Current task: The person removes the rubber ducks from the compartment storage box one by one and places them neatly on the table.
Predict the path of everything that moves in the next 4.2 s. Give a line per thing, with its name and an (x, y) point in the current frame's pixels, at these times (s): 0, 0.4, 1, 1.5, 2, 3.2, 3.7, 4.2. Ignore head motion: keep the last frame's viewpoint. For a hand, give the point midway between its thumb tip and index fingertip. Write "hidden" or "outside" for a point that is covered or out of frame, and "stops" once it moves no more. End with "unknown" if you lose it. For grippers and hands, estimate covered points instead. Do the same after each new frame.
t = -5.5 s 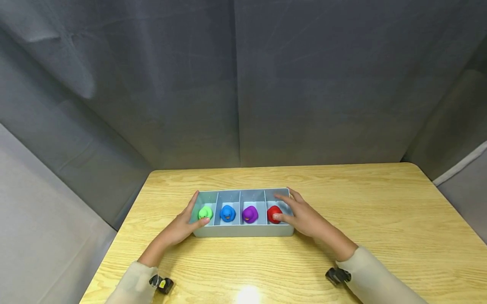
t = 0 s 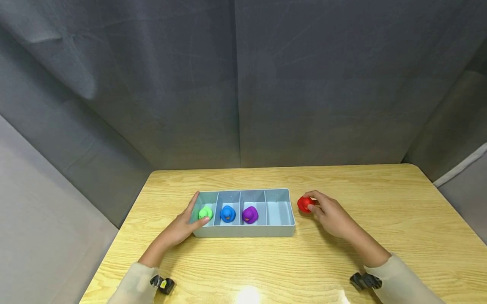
right hand: (311, 200) (311, 205) (312, 209) (311, 210) (312, 207) (297, 199) (286, 200) (277, 201)

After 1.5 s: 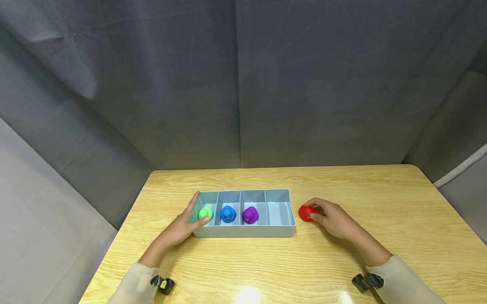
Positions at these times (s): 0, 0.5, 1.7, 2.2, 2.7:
right hand: (312, 210) (312, 207) (297, 199) (287, 200) (277, 202)

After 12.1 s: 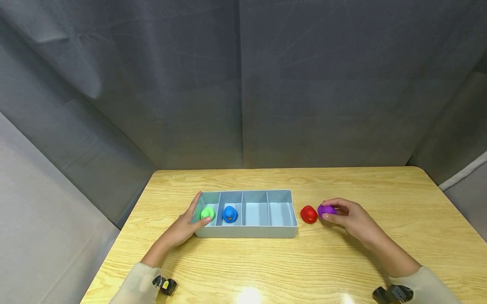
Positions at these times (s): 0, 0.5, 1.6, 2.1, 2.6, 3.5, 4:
right hand: (326, 209) (329, 213) (329, 213) (330, 208) (326, 204) (307, 205) (299, 205)

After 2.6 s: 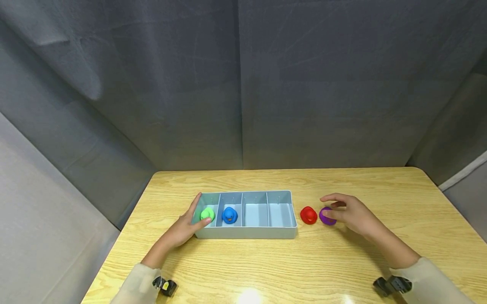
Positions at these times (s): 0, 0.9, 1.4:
right hand: (325, 205) (307, 206) (298, 206)

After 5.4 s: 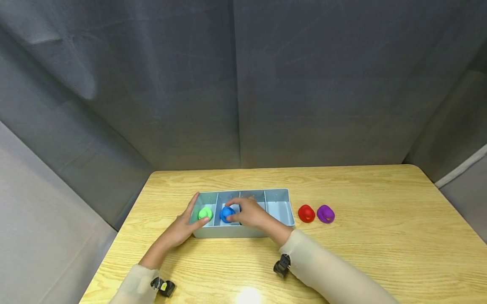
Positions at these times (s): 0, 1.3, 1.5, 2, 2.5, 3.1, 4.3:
blue rubber duck: (227, 215) (229, 217) (229, 216) (230, 214) (230, 210) (230, 207) (242, 207)
right hand: (234, 211) (235, 215) (235, 212) (235, 210) (235, 205) (237, 203) (246, 203)

